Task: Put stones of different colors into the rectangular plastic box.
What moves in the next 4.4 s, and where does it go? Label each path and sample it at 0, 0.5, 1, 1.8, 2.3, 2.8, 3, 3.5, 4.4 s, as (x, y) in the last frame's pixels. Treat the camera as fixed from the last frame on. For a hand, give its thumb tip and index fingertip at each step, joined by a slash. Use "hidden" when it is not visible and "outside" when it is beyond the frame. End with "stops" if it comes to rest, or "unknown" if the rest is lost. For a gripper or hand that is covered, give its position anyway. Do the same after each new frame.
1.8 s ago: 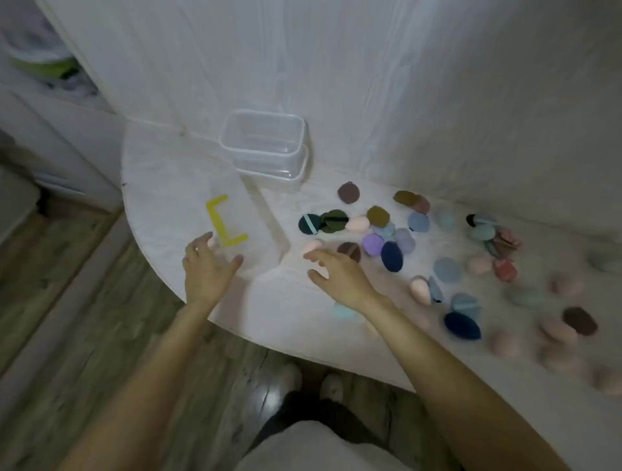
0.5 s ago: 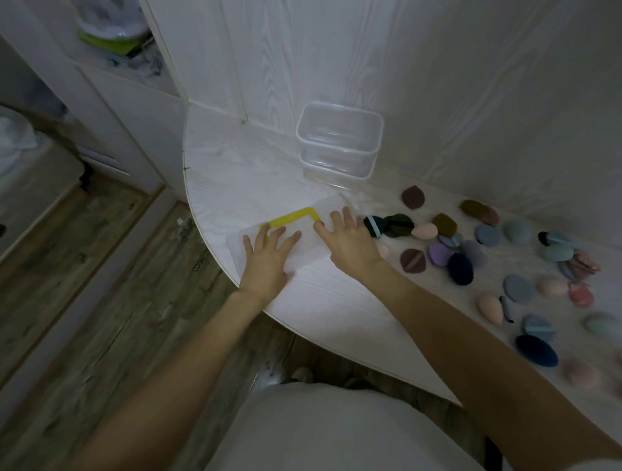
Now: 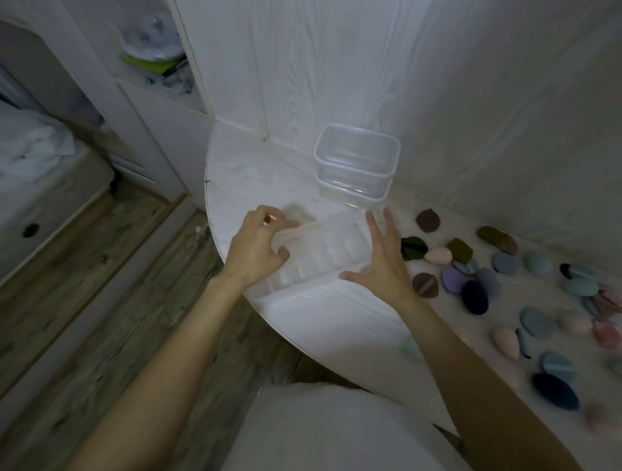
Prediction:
clear compartment box with yellow handle: (311, 254) (306, 245) (326, 245) (311, 257) stops
green puff with black strap: (406, 251) (406, 251) (406, 251) (412, 252) (314, 252) (269, 294) (270, 302) (277, 307) (278, 304)
round green puff with black strap: (416, 247) (416, 247) (416, 247) (460, 251) (386, 252) (318, 269) (312, 269) (279, 288) (282, 302)
left hand: (284, 249)/(296, 221) (315, 289)/(298, 237) (346, 271)/(332, 241) (411, 245)/(409, 235) (306, 251)/(312, 243) (264, 290)/(273, 289) (264, 296)/(271, 295) (272, 314)/(273, 300) (291, 312)/(279, 296)
right hand: (339, 271)/(367, 211) (369, 254)/(366, 243) (432, 252)/(425, 240) (467, 250)/(467, 247) (393, 251)/(394, 240) (325, 269)/(326, 262) (319, 269)/(320, 261) (280, 297)/(289, 294) (387, 248)/(390, 234)

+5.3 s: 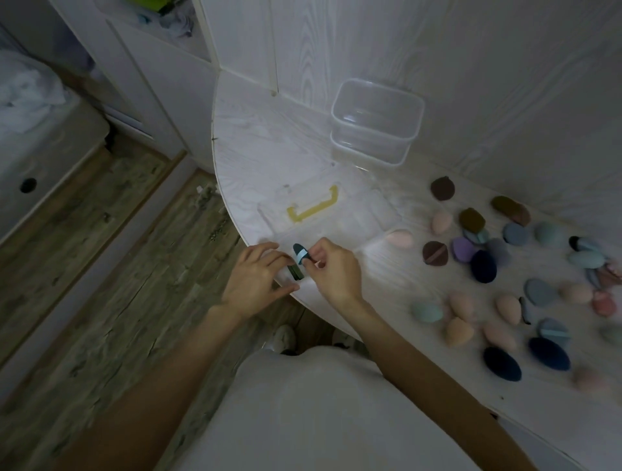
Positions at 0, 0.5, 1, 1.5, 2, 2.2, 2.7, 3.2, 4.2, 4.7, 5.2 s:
dark teal puff with light blue strap: (302, 254) (295, 262) (296, 267) (302, 265) stops
brown puff with pink strap: (435, 253) (435, 253) (435, 253) (435, 253) (440, 254) (438, 253) (447, 244) (347, 237) (308, 261) (309, 259) (311, 256)
mauve-brown puff: (442, 188) (442, 188) (442, 188) (442, 188) (442, 188) (442, 188) (458, 196) (409, 240) (319, 243) (309, 254) (317, 254)
left hand: (298, 285)/(289, 264) (299, 285)/(290, 264) (297, 289)/(294, 261) (403, 279)/(413, 280) (437, 260)/(434, 240) (435, 261)/(428, 241) (450, 250)/(445, 238) (338, 234)/(345, 228) (295, 259)/(304, 254) (302, 253)/(307, 248) (409, 273)/(416, 272)
right hand: (303, 259)/(310, 254) (305, 274)/(307, 272) (306, 281)/(307, 280) (437, 317)/(428, 310) (517, 246)/(507, 239) (478, 208)/(469, 201) (465, 197)/(459, 199) (413, 243)/(420, 233) (325, 251)/(330, 253) (316, 254)/(317, 257) (443, 306)/(437, 299)

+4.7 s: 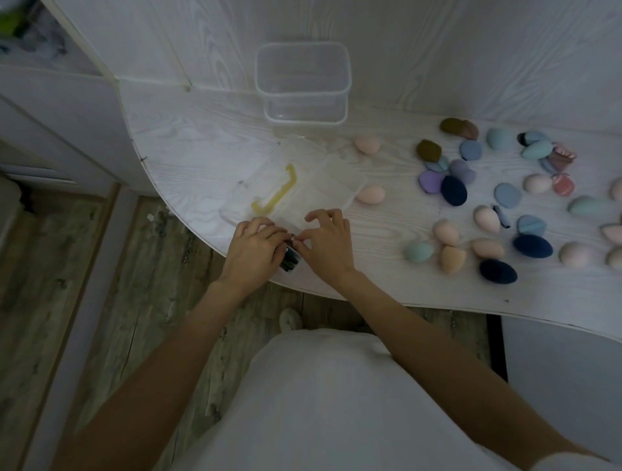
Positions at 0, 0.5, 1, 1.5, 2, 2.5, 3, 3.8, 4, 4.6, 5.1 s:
dark brown puff: outside outside outside outside (532, 218) (369, 211) (349, 216) (316, 224) (311, 226) (314, 227) (295, 242)
blue puff with light blue strap: (531, 225) (531, 225) (526, 226) (522, 226) (490, 200) (312, 205) (300, 228) hidden hidden hidden (306, 224)
left hand: (283, 243)/(286, 237) (394, 224)/(400, 219) (561, 247)/(555, 230) (536, 228)/(536, 211) (497, 198)/(499, 192) (301, 198)/(312, 195) (292, 219)/(302, 219) (286, 234)/(291, 233) (283, 237)/(289, 236) (284, 240)/(289, 237) (278, 245)/(284, 240)
right hand: (297, 239)/(300, 241) (433, 242)/(425, 237) outside outside (538, 219)/(541, 206) (377, 209)/(377, 200) (357, 214)/(359, 206) (321, 228)/(324, 222) (319, 230)/(322, 225) (322, 234)/(325, 226) (307, 241)/(308, 234)

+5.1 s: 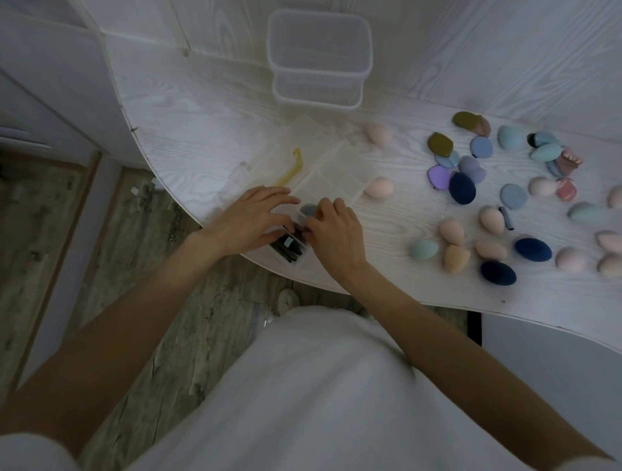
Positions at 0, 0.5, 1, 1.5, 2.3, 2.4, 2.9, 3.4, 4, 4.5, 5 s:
pale teal puff with strap: (448, 158) (448, 158) (448, 158) (448, 158) (449, 159) (445, 159) (444, 155) (316, 206) (318, 221) stops
blue puff with navy strap: (506, 218) (506, 218) (506, 218) (506, 218) (509, 213) (519, 209) (468, 189) (368, 204) (373, 209) (321, 201) (309, 205)
left hand: (282, 234)/(288, 229) (293, 230)/(289, 228) (299, 217)/(308, 202) (458, 179)/(446, 165) (452, 163)/(453, 146) (449, 156)/(449, 147) (441, 147)/(433, 146) (311, 196)/(317, 198) (318, 211)/(316, 212) (305, 219)/(304, 219) (306, 215)/(305, 216)
right hand: (312, 232)/(314, 225) (321, 222)/(326, 221) (370, 227)/(367, 215) (526, 226)/(532, 209) (511, 216)/(504, 208) (516, 213)/(512, 206) (467, 191)/(463, 185) (366, 206)/(365, 199) (372, 211)/(371, 204) (326, 203)/(331, 199) (325, 207)/(330, 216)

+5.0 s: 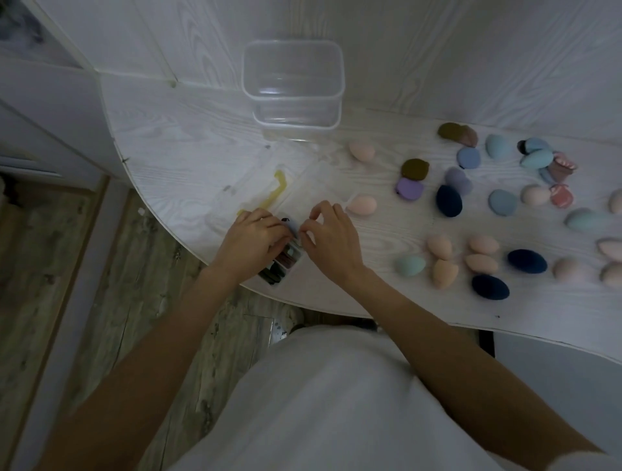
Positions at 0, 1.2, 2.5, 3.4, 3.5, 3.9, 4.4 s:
periwinkle blue puff: (468, 157) (466, 160) (309, 223) (305, 219) stops
round grey-blue puff: (502, 202) (492, 206) (369, 210) (330, 204) (331, 209) (298, 217) (294, 227)
left hand: (284, 238)/(286, 238) (472, 156)/(461, 143) (303, 216)/(310, 214) (285, 230)/(281, 220) (288, 233)/(282, 221) (285, 241)/(287, 235) (284, 239)/(288, 236)
right hand: (305, 228)/(311, 237) (507, 227)/(507, 203) (375, 213)/(373, 193) (337, 207)/(337, 193) (337, 211)/(338, 199) (300, 226)/(303, 217) (304, 230)/(311, 226)

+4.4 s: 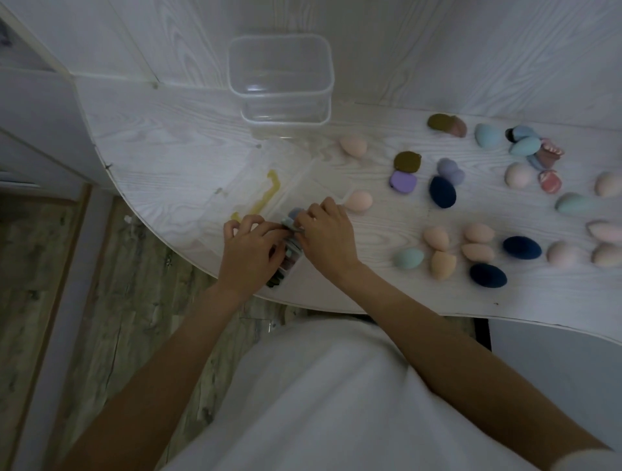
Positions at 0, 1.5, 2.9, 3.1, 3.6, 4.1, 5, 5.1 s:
light blue puff with pale strap: (523, 133) (523, 133) (533, 150) (459, 186) (299, 209) (305, 211) stops
grey-blue puff: (535, 161) (535, 161) (568, 168) (494, 195) (364, 209) (358, 214) (352, 222) (354, 224)
left hand: (281, 240)/(285, 236) (475, 195)/(483, 188) (541, 153)/(534, 144) (467, 188)/(459, 183) (293, 202)/(297, 201) (301, 201)/(306, 204) (301, 193)/(306, 197) (305, 195)/(309, 200)
right hand: (301, 229)/(307, 225) (537, 227)/(525, 216) (578, 168)/(581, 150) (509, 197)/(504, 192) (372, 211)/(370, 201) (370, 215)/(366, 207) (364, 222)/(359, 214) (366, 223)/(362, 216)

